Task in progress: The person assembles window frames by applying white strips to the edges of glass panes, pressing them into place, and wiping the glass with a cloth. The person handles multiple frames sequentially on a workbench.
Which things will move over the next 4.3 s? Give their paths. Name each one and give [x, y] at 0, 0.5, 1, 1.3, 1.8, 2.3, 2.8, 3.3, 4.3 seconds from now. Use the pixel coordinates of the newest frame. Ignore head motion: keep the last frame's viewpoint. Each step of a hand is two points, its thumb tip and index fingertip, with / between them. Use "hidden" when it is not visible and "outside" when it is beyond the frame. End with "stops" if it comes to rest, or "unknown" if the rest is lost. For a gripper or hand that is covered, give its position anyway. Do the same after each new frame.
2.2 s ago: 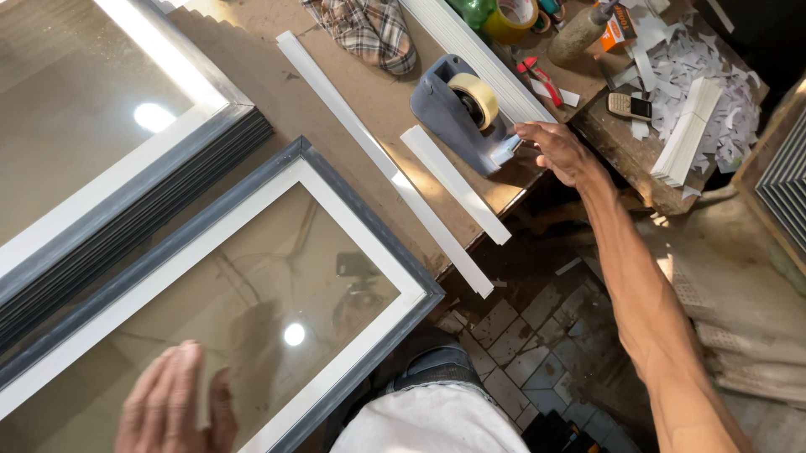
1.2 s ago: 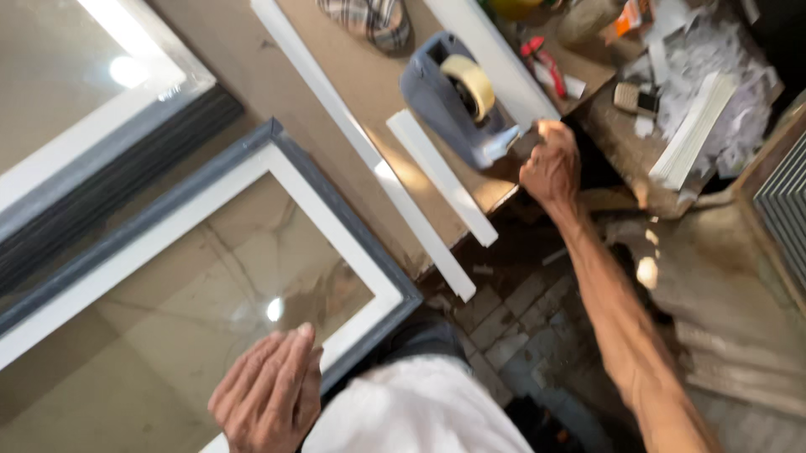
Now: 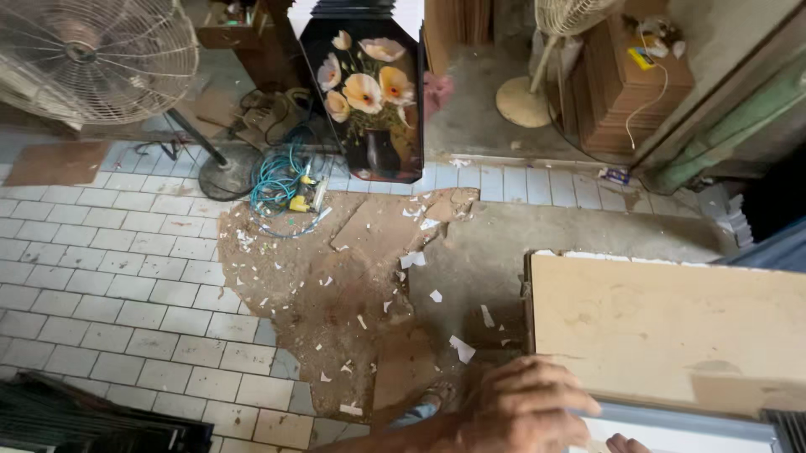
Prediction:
grey window frame with glass: [686, 434] [686, 434] [686, 434] [686, 434] [686, 434] [686, 434] [686, 434] [686, 434] outside
left hand: [580, 427]/[575, 424] [575, 264]/[587, 257] [638, 281]/[645, 278] [657, 295]/[657, 293] [660, 308]/[653, 310] [661, 309]/[660, 307] [640, 311]/[657, 307] [629, 313]/[664, 317] [507, 280]/[501, 265]
right hand: [587, 367]/[609, 336] [548, 353]/[594, 340] [556, 315]/[606, 312] [562, 311]/[611, 310] [567, 309]/[614, 310] [568, 310]/[615, 312] [569, 312]/[615, 313] [570, 315]/[620, 315] outside

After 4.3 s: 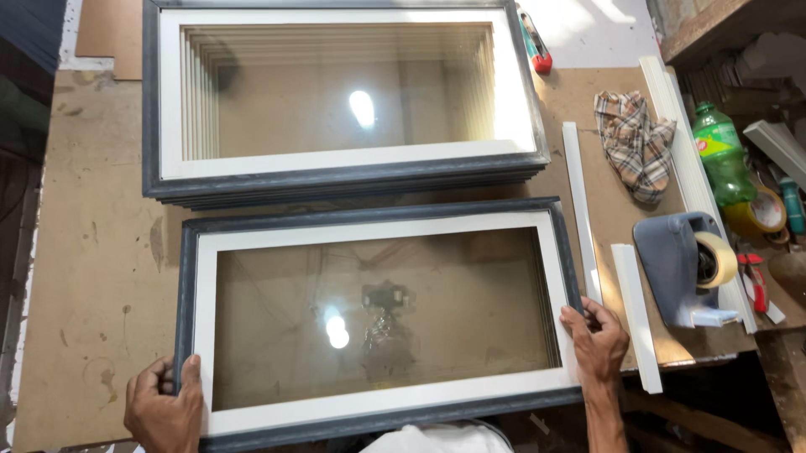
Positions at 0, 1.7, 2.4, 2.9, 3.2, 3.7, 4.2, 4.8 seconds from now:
grey window frame with glass: [378, 321] [365, 110] stops
plaid cloth: [633, 142] [633, 142] [633, 142] [633, 142] [619, 119] [495, 268] [492, 248] [273, 383]
left hand: [191, 367]/[170, 375] [246, 225]/[235, 198] [439, 411]/[441, 404] [468, 420]/[470, 416] [441, 428]/[443, 425] [189, 348]/[158, 337] [203, 326]/[183, 306] [176, 323]/[205, 290]
right hand: [566, 309]/[579, 299] [634, 215]/[636, 199] [642, 403]/[665, 388] [662, 201]/[688, 169] [650, 124]/[643, 112] [482, 310]/[494, 293] [462, 291]/[443, 243] [234, 432]/[209, 396]

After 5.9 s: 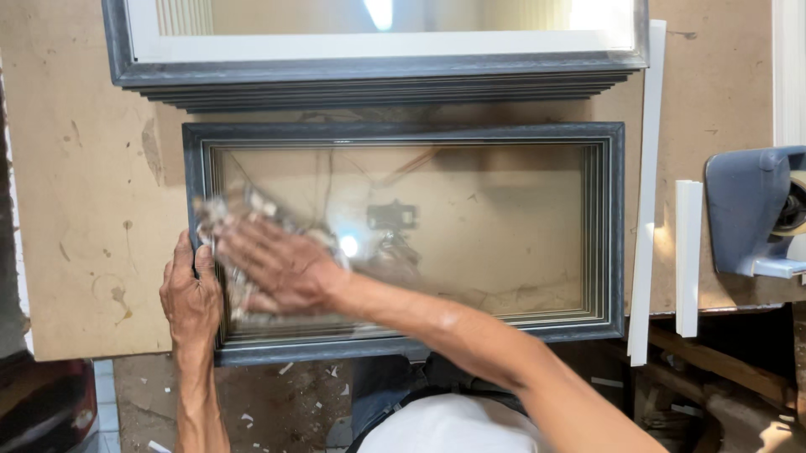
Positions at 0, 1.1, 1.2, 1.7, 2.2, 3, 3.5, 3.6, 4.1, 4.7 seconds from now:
plaid cloth: [258, 252] outside stops
long white strip: hidden [672, 208] [672, 208] [682, 214] [717, 235] [410, 252] [438, 234] [456, 249] [461, 204] [428, 170]
left hand: [200, 251]/[185, 233] [233, 302]/[223, 286] [307, 307]/[296, 296] [604, 396]/[618, 378] [675, 361]/[665, 361] [252, 213]/[237, 202] [583, 277]/[591, 236] [609, 280]/[619, 244] [534, 248]/[534, 207] [324, 193]/[305, 174]
right hand: [244, 304]/[228, 243] [683, 223]/[703, 198] [659, 308]/[682, 288] [663, 353]/[674, 353] [672, 382]/[649, 375] [637, 282]/[629, 274] [637, 260]/[627, 241] [637, 268]/[639, 242] [640, 232]/[643, 202] [584, 187]/[613, 166]

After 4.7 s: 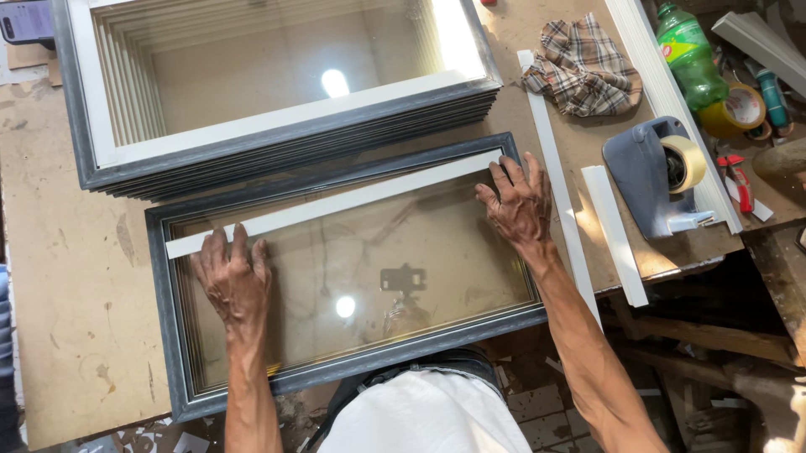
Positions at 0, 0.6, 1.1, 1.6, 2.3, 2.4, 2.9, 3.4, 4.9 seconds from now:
long white strip: hidden [563, 187] [577, 197] [521, 256] [388, 327] [378, 325] [360, 334] [367, 344] [367, 344]
short white strip: hidden hidden hidden hidden hidden hidden [600, 212] [616, 202] [518, 220]
left hand: [261, 243]/[242, 231] [248, 221]/[184, 219] [356, 253]/[331, 231] [535, 291]/[558, 284] [250, 357]/[225, 346] [245, 360]/[217, 353] [232, 376]/[214, 371] [293, 353]/[289, 342] [524, 258]/[511, 218]
right hand: [475, 190]/[493, 168] [585, 296]/[604, 278] [605, 317]/[619, 319] [545, 388]/[542, 388] [530, 300]/[532, 288] [525, 301]/[531, 286] [563, 288]/[566, 276] [633, 272]/[652, 270] [539, 301]/[552, 287]

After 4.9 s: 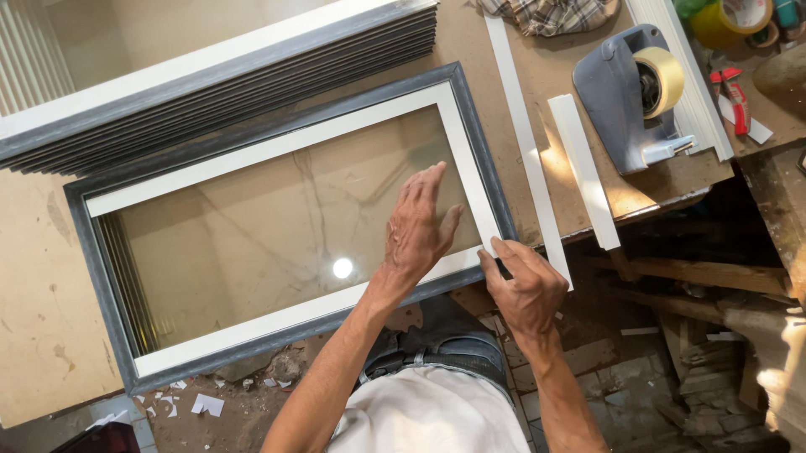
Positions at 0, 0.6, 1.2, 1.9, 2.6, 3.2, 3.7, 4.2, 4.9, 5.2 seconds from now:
short white strip: [583, 172] [587, 159] [607, 142] [244, 242] [96, 278] [127, 283] [114, 302] hidden hidden hidden
left hand: [461, 207]/[442, 163] [493, 223]/[481, 173] [521, 260]/[509, 227] [222, 251]/[235, 235] [112, 283]/[83, 281] [127, 286]/[110, 284] [132, 293]/[86, 290] [338, 273]/[330, 251] [400, 294]/[398, 282] [403, 291]/[402, 279]
right hand: [481, 252]/[493, 236] [605, 230]/[636, 217] [576, 248]/[586, 248] [317, 318]/[325, 327] [322, 270]/[320, 258] [312, 226]/[305, 206] [415, 208]/[416, 189] [686, 171]/[681, 159] [660, 143]/[656, 145] [661, 165]/[658, 163]

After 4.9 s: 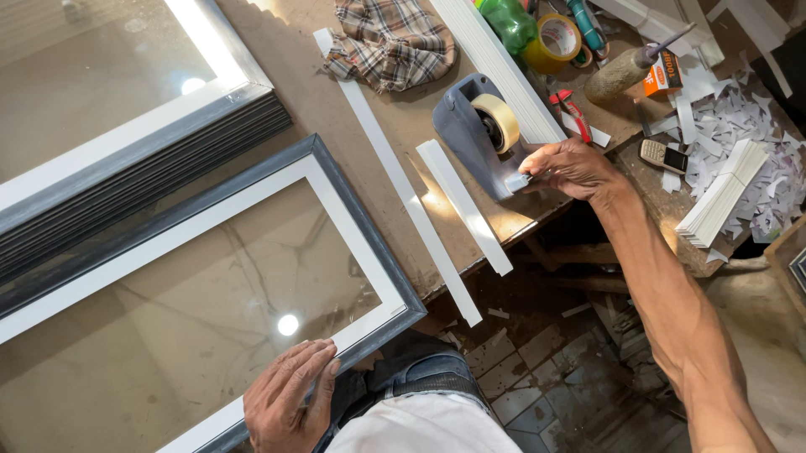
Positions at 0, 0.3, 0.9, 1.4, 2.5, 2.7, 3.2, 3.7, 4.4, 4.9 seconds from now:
piece of clear tape: hidden [530, 166] [473, 213] [313, 256] [301, 172] [303, 172] [299, 170] [302, 167] [289, 165] hidden
left hand: [333, 360]/[328, 350] [335, 356]/[330, 346] [363, 320]/[353, 297] [314, 256]/[312, 247] [322, 217]/[286, 192] [324, 220]/[290, 192] [320, 215]/[291, 189] [325, 213]/[287, 195] [327, 215]/[285, 182] [340, 221]/[298, 180]
right hand: [534, 166]/[532, 167] [541, 183]/[538, 181] [520, 230]/[503, 214] [367, 235]/[345, 231] [329, 232]/[299, 166] [332, 234]/[301, 165] [330, 232]/[300, 162] [322, 152]/[302, 157] [300, 148]/[279, 157] [394, 171]/[380, 139]

